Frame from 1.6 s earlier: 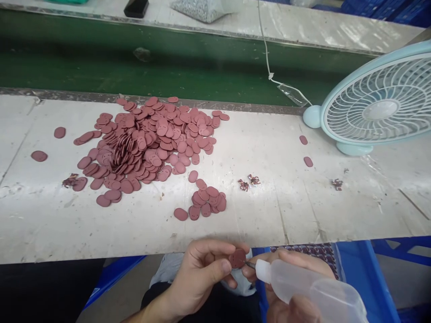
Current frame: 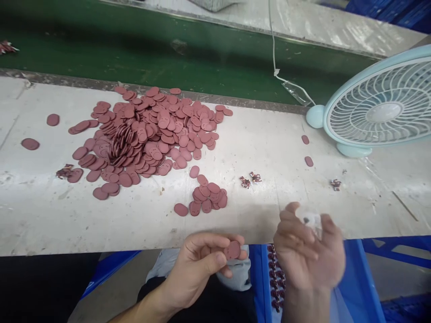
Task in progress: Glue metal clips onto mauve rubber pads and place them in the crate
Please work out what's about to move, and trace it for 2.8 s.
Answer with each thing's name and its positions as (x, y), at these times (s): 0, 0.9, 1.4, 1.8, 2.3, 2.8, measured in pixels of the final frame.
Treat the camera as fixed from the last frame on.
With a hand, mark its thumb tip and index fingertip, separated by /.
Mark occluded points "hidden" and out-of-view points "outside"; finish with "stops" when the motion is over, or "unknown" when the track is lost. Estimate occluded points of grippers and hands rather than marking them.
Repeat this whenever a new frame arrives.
clear glue bottle with needle tip: (310, 224) (303, 205) stops
mauve oval rubber pad: (233, 249) (215, 239) (219, 239) (224, 244) stops
small dark red metal clip: (255, 178) (266, 189) (233, 246) stops
left hand: (227, 255)/(226, 245) (209, 240)/(210, 233) (217, 246)/(215, 234) (224, 255)/(220, 249) (224, 254)/(222, 255) (226, 256)/(224, 254)
right hand: (318, 216)/(300, 205) (262, 190)/(259, 188) (234, 251)/(229, 236) (232, 254)/(229, 243) (231, 255)/(233, 247) (230, 254)/(233, 245)

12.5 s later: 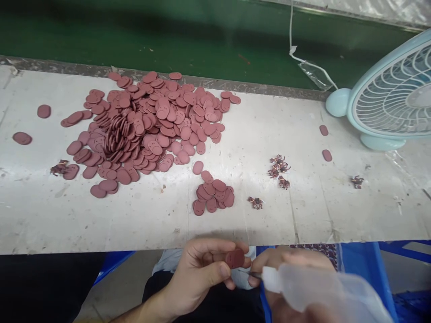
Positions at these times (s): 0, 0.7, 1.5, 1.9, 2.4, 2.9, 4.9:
mauve oval rubber pad: (234, 258) (219, 248) (236, 253) (236, 252) (238, 252) (238, 252) (334, 298)
small dark red metal clip: (255, 203) (255, 203) (245, 255) (242, 248) (245, 250) (244, 250) (334, 294)
left hand: (232, 265)/(233, 247) (215, 250)/(216, 236) (233, 264)/(230, 245) (235, 263)/(227, 263) (234, 262)/(230, 264) (233, 261)/(231, 267) unknown

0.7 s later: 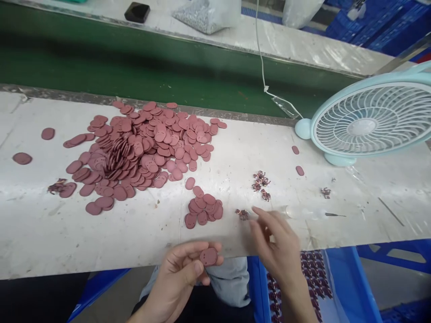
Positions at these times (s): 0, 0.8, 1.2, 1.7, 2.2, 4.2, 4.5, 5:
mauve oval rubber pad: (208, 257) (222, 259) (222, 259) (224, 258) (224, 259) (326, 311) (331, 305) hidden
small dark red metal clip: (242, 214) (230, 260) (228, 255) (230, 256) (230, 257) (325, 307) (330, 302) hidden
left hand: (204, 258)/(206, 246) (220, 270)/(217, 253) (222, 270)/(216, 271) (222, 268)/(218, 271) (220, 268)/(218, 274) unknown
right hand: (258, 224)/(253, 211) (228, 264)/(227, 264) (227, 260)/(226, 262) (229, 263)/(228, 264) (228, 262)/(228, 263) (321, 302)/(325, 301) (336, 297)/(337, 299) (343, 229)/(306, 208)

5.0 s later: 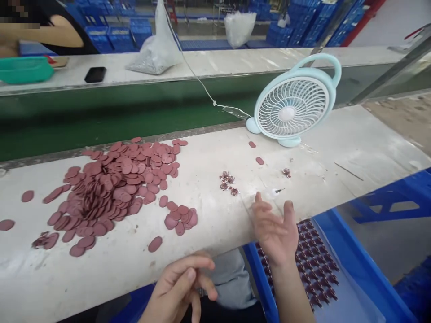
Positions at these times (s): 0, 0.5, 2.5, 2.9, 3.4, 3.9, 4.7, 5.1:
clear glue bottle with needle tip: (265, 196) (226, 252) (248, 263) (236, 261) (237, 264) (241, 266) (259, 195) (259, 195)
mauve oval rubber pad: hidden (183, 245) (201, 257) (200, 257) (199, 259) (199, 259) (184, 256) (178, 257)
cluster of dark red metal clips: (226, 180) (226, 180) (226, 180) (226, 180) (226, 180) (226, 180) (226, 180) (213, 199)
left hand: (198, 265)/(210, 263) (186, 245)/(195, 227) (197, 263)/(200, 248) (198, 264)/(200, 248) (195, 264)/(200, 249) (194, 264)/(199, 250) (178, 255)/(188, 246) (171, 256)/(182, 246)
right hand: (290, 200)/(261, 192) (227, 241)/(212, 250) (233, 263)/(230, 242) (222, 263)/(221, 241) (227, 268)/(224, 246) (231, 266)/(227, 248) (226, 197)/(226, 183) (216, 221)/(216, 196)

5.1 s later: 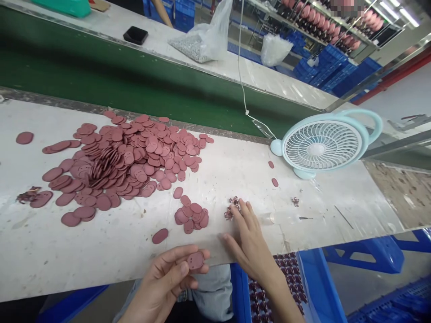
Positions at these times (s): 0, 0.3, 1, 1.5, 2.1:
mauve oval rubber pad: (195, 260) (197, 263) (207, 270) (210, 270) (212, 267)
small dark red metal clip: (243, 211) (240, 216) (222, 273) (217, 269) (219, 263)
left hand: (192, 258)/(197, 248) (194, 260)/(200, 251) (206, 277)/(208, 258) (212, 278)/(208, 280) (213, 273)/(209, 282)
right hand: (229, 229)/(235, 204) (241, 222)/(240, 213) (225, 279)/(223, 270) (215, 277)/(215, 272) (217, 269)/(217, 266)

